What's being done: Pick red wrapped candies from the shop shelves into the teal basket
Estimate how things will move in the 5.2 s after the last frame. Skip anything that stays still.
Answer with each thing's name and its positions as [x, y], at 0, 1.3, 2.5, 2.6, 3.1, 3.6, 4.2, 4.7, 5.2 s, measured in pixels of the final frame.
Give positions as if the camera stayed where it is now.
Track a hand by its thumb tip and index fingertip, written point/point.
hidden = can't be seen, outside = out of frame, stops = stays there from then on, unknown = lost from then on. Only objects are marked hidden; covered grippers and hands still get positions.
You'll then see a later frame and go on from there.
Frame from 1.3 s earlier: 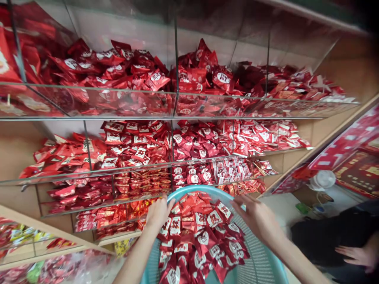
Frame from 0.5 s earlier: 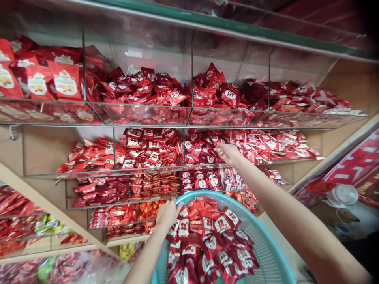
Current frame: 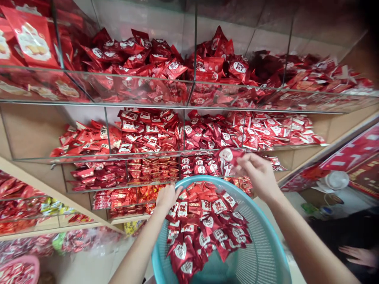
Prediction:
teal plastic basket: [218, 243] [216, 245] [213, 235] [215, 235] [215, 229] [214, 225] [214, 238] [219, 245] [218, 245]
dark red wrapped candy: [229, 159] [229, 221] [225, 221] [225, 221] [225, 221] [225, 221] [225, 221] hidden hidden
dark red wrapped candy: hidden hidden hidden hidden hidden [220, 124] [219, 184] [212, 212] [206, 237]
right hand: [237, 161]/[240, 167] [235, 220]/[242, 225] [233, 217]/[238, 220] [234, 205]/[237, 209] [220, 135]/[223, 129] [215, 130]/[223, 120] [223, 187]/[226, 183] unknown

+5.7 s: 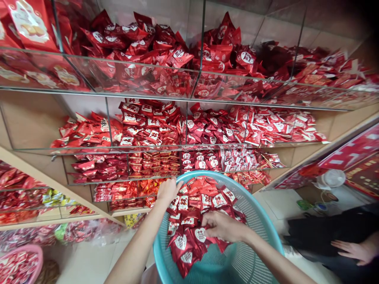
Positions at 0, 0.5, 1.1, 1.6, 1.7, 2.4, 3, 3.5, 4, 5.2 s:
teal plastic basket: [217, 235] [218, 235] [214, 228] [214, 225] [215, 226] [215, 228] [217, 234] [215, 235] [215, 234] [214, 223]
dark red wrapped candy: hidden hidden hidden hidden hidden [225, 132] [236, 174] [238, 201] [237, 208] [239, 208]
right hand: [206, 234]/[204, 231] [205, 229]/[204, 221] [205, 209]/[210, 207] [225, 130]/[230, 126] [223, 130]/[227, 127] [222, 134]/[228, 130] [230, 177]/[232, 176] [243, 197]/[245, 192] [239, 204]/[240, 200] [236, 160]/[235, 159]

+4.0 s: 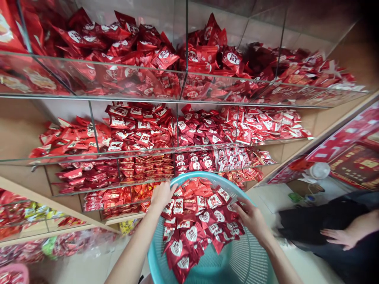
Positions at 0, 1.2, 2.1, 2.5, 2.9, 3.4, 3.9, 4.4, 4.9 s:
teal plastic basket: [211, 237] [210, 225] [210, 227] [213, 234] [213, 237] [213, 236] [212, 236] [213, 235] [211, 226]
dark red wrapped candy: hidden hidden [216, 133] [223, 157] [215, 200] [213, 201] [218, 208] stops
right hand: [233, 204]/[234, 200] [228, 161]/[227, 159] [210, 135]/[218, 130] [228, 159]/[225, 164] [221, 188]/[215, 186] [219, 212]/[210, 206] [222, 221]/[208, 200] [226, 223]/[212, 212] [223, 215]/[212, 204]

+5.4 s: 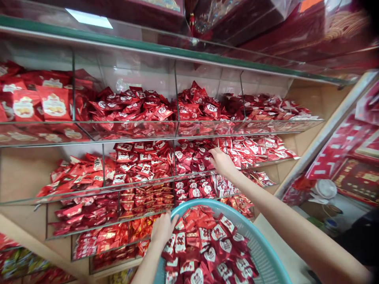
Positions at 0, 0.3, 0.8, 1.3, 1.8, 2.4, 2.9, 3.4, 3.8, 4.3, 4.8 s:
teal plastic basket: [218, 259] [217, 260] [221, 277] [222, 280] [222, 278] [221, 267] [220, 263] [220, 263] [223, 279] outside outside
dark red wrapped candy: hidden [209, 151] [212, 187] [218, 234] [211, 255] [210, 249] [210, 249] [210, 249] [210, 249] hidden hidden
dark red wrapped candy: hidden hidden hidden hidden hidden hidden [202, 155] [207, 160] [210, 210] [201, 264] [198, 274]
right hand: [212, 157]/[209, 154] [209, 152]/[208, 153] [220, 184]/[221, 188] [220, 245]/[219, 250] [209, 264]/[212, 269] [204, 184]/[207, 184] [203, 160]/[203, 157] [212, 150]/[211, 151] [220, 206]/[222, 210] [207, 255]/[210, 255] [203, 270]/[207, 271]

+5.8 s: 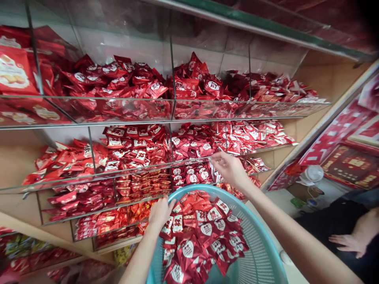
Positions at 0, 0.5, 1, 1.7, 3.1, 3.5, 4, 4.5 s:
dark red wrapped candy: hidden [206, 139] [214, 152] [233, 205] [231, 215] [231, 215] [231, 215] hidden
dark red wrapped candy: hidden hidden hidden hidden hidden [196, 145] [215, 169] [225, 206]
right hand: [212, 163]/[211, 161] [205, 141]/[203, 138] [218, 150]/[214, 150] [245, 209]/[242, 208] [208, 160]/[206, 159] [197, 149]/[197, 145] [219, 173]/[216, 167] [234, 204]/[233, 201]

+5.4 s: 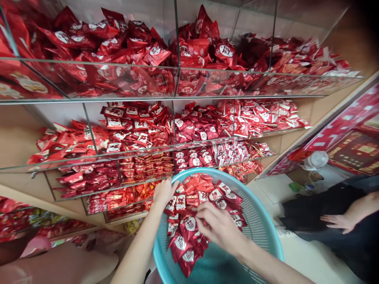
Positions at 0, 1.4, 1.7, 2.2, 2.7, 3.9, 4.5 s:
teal plastic basket: [217, 231] [218, 231] [218, 231] [216, 223] [215, 222] [216, 222] [213, 223]
dark red wrapped candy: [190, 224] [177, 228] [176, 231] [183, 227] [189, 224] stops
dark red wrapped candy: hidden hidden hidden hidden hidden [222, 140] [224, 185]
right hand: [200, 220]/[197, 221] [178, 247]/[168, 229] [175, 251]/[170, 237] [170, 254]/[167, 236] [202, 136]/[203, 130] [219, 146]/[217, 142] [225, 193]/[227, 185]

